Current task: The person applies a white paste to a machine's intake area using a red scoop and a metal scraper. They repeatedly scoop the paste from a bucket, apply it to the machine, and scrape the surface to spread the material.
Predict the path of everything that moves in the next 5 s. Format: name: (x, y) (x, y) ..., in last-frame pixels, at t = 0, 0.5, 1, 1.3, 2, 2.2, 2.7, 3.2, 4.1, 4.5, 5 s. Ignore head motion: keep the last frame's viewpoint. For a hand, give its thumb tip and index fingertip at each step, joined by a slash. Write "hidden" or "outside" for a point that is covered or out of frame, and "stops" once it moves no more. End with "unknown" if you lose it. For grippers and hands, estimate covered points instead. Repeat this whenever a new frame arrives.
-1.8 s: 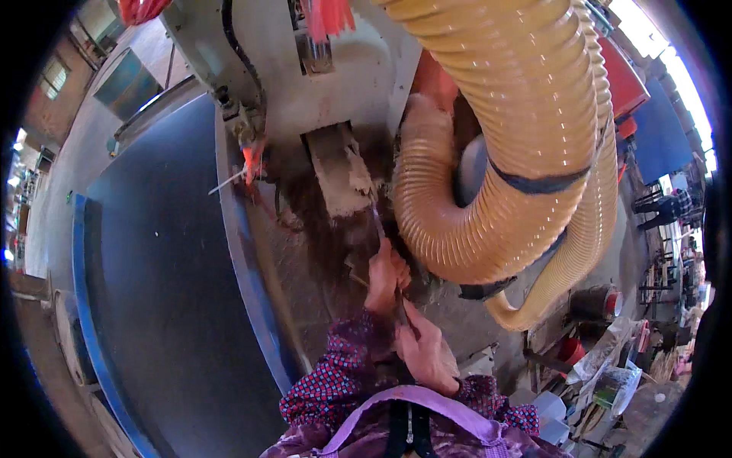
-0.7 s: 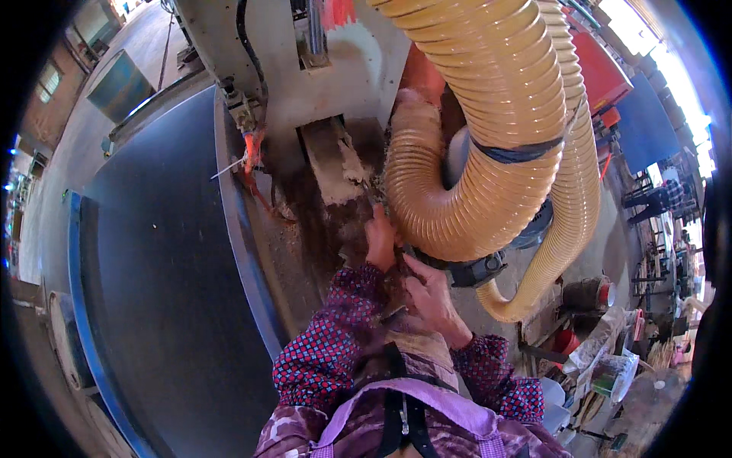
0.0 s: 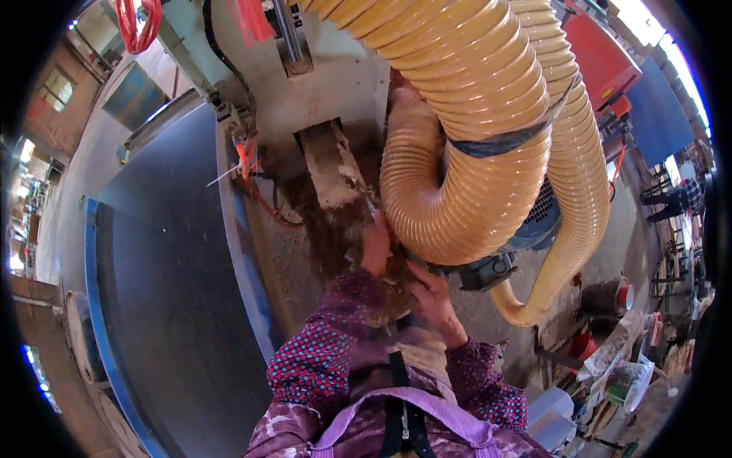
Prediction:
long metal scraper blade: (380, 215) (372, 213) (368, 216) (362, 206) (375, 206) (376, 208) (373, 221) (362, 216) (368, 216) (367, 222) (378, 238)
left hand: (378, 209)/(394, 230) (369, 207)/(378, 236) (372, 216)/(382, 237) (367, 208)/(373, 229) (375, 202)/(393, 223) (374, 207)/(390, 225) (374, 220)/(390, 242) (362, 219)/(371, 245) (359, 217)/(373, 236) (363, 223)/(377, 245) (381, 240)/(394, 265)
right hand: (412, 286)/(407, 262) (386, 294)/(385, 271) (387, 294)/(384, 267) (375, 284)/(374, 257) (405, 275)/(403, 251) (407, 278)/(400, 258) (404, 303)/(401, 274) (374, 298)/(378, 270) (389, 295)/(390, 261) (397, 308)/(398, 270) (411, 329)/(410, 307)

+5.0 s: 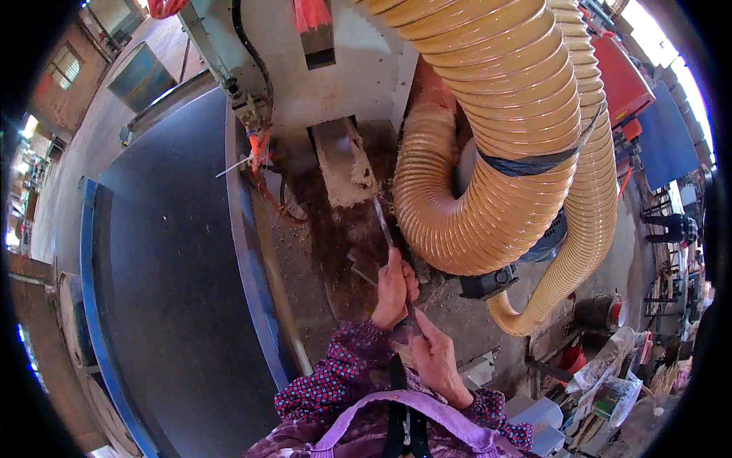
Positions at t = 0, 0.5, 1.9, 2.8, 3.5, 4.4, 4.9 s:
long metal scraper blade: (389, 240) (387, 227) (384, 225) (382, 211) (377, 225) (370, 216) (381, 196)
left hand: (391, 243)/(403, 269) (393, 230)/(400, 258) (386, 222)/(391, 247) (387, 219)/(398, 242) (386, 230)/(392, 254) (385, 227)/(380, 236) (378, 195)/(393, 215)
right hand: (415, 334)/(415, 312) (414, 319)/(415, 296) (402, 308)/(404, 283) (398, 298)/(403, 267) (397, 310)/(399, 286) (382, 302)/(388, 277) (402, 271)/(400, 246)

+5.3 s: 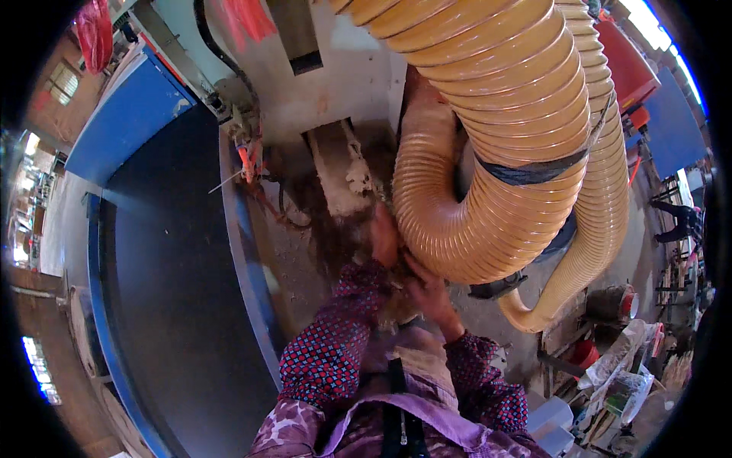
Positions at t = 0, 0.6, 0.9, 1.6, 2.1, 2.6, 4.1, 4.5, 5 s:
long metal scraper blade: (381, 206) (382, 207) (379, 209) (375, 213) (387, 252) (392, 251) (447, 320) (469, 315) (540, 328)
ragged piece of dried paste: (358, 175) (358, 175) (358, 175) (338, 139) (298, 149) (265, 156) (324, 273) hidden hidden
left hand: (379, 201)/(397, 216) (380, 204)/(397, 225) (383, 205)/(394, 215) (356, 180)/(347, 175) (338, 146)/(338, 145) (311, 157)/(309, 156) (327, 265)/(323, 254) (371, 248)/(367, 239) (471, 238)/(466, 228)
right hand: (411, 281)/(408, 254) (411, 280)/(408, 257) (406, 278)/(406, 260) (416, 300)/(413, 282) (405, 307)/(400, 285) (416, 307)/(407, 291) (453, 343)/(448, 326) (479, 342)/(473, 331) (568, 341)/(563, 340)

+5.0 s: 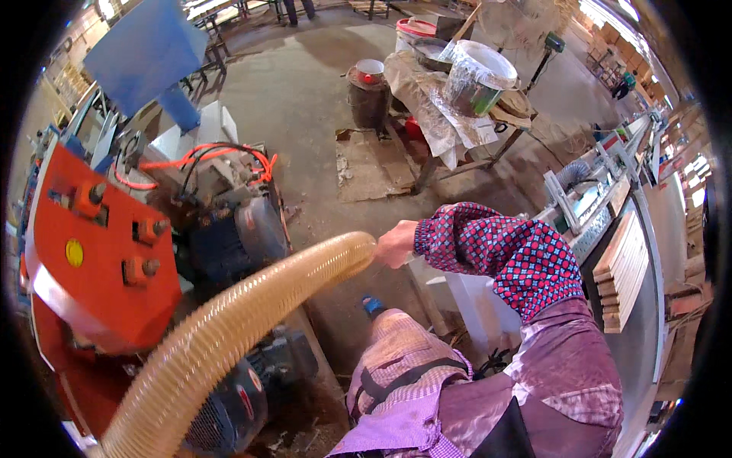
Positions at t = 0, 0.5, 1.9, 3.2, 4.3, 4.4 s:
long metal scraper blade: (375, 287) (395, 188) (377, 129) (364, 108) (419, 96) (420, 96)
ragged piece of dried paste: hidden hidden (260, 159) (317, 98) (355, 52) (356, 52)
left hand: (275, 380)/(267, 380) (262, 321)/(256, 324) (264, 155)/(258, 162) (317, 102)/(315, 97) (352, 55)/(351, 50) (353, 56)/(351, 50)
right hand: (393, 259)/(392, 260) (414, 201)/(415, 200) (391, 135)/(387, 138) (366, 115)/(364, 116) (422, 109)/(427, 115) (423, 111)/(429, 116)

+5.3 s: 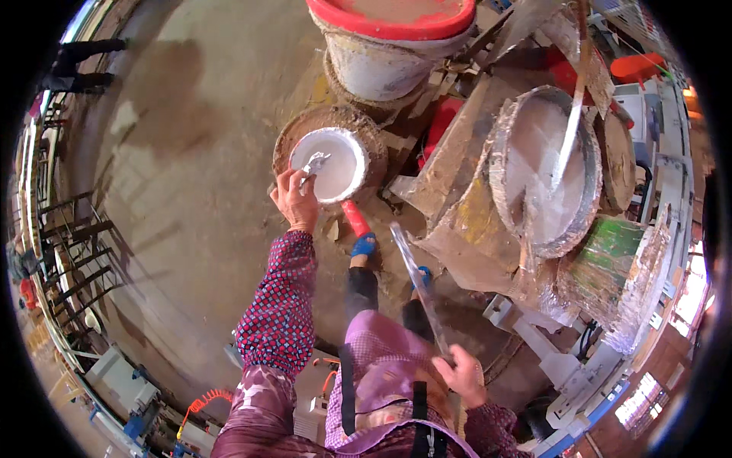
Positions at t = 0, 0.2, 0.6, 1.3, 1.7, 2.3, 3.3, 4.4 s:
long metal scraper blade: (420, 289) (388, 230) (368, 172) (361, 167) (390, 196) (430, 269) (603, 112) (638, 242)
red scoop coated in white paste: (328, 166) (328, 166) (328, 162) (326, 177) (341, 182) (319, 190) (319, 197) hidden
ragged piece of dried paste: (315, 164) (293, 183) (273, 240) (318, 189) (346, 181) hidden hidden hidden
left hand: (310, 179)/(302, 173) (294, 195)/(285, 192) (283, 247)/(277, 259) (310, 203)/(303, 195) (353, 229)/(355, 230) (347, 228)/(343, 234) (335, 248)/(332, 253) (458, 300)/(454, 275)
right hand: (437, 357)/(444, 354) (399, 294)/(406, 287) (348, 219)/(361, 216) (359, 234)/(367, 226) (379, 261)/(385, 244) (427, 359)/(432, 352) (608, 105)/(609, 105) (641, 243)/(629, 243)

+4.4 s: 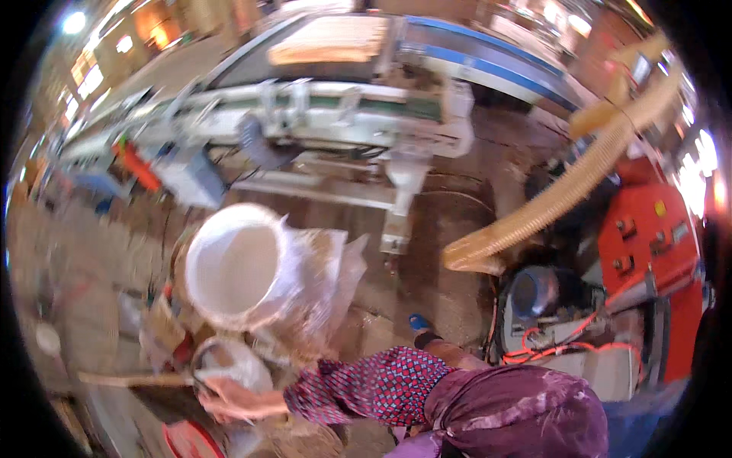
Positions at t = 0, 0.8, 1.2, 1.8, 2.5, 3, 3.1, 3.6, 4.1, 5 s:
long metal scraper blade: (204, 385) (530, 160) (544, 175) (533, 157) (536, 170) (543, 172) (544, 169) (548, 151) (552, 130) (584, 123)
red scoop coated in white paste: hidden (466, 118) (512, 131) (504, 131) (512, 149) (514, 158) (513, 160) (521, 154) (529, 140) (529, 140)
left hand: (310, 449)/(303, 444) (476, 176)/(473, 175) (510, 156)/(507, 158) (504, 145)/(501, 148) (509, 161)/(506, 161) (514, 170)/(510, 172) (511, 172)/(509, 174) (516, 160)/(514, 162) (545, 135)/(551, 134) (586, 130)/(587, 130)
right hand: (202, 398)/(210, 399) (528, 190)/(526, 197) (543, 190)/(537, 197) (528, 160)/(529, 166) (523, 174)/(532, 178) (537, 176)/(544, 181) (538, 174)/(545, 180) (538, 159)/(541, 166) (538, 130)/(544, 132) (583, 115)/(585, 119)

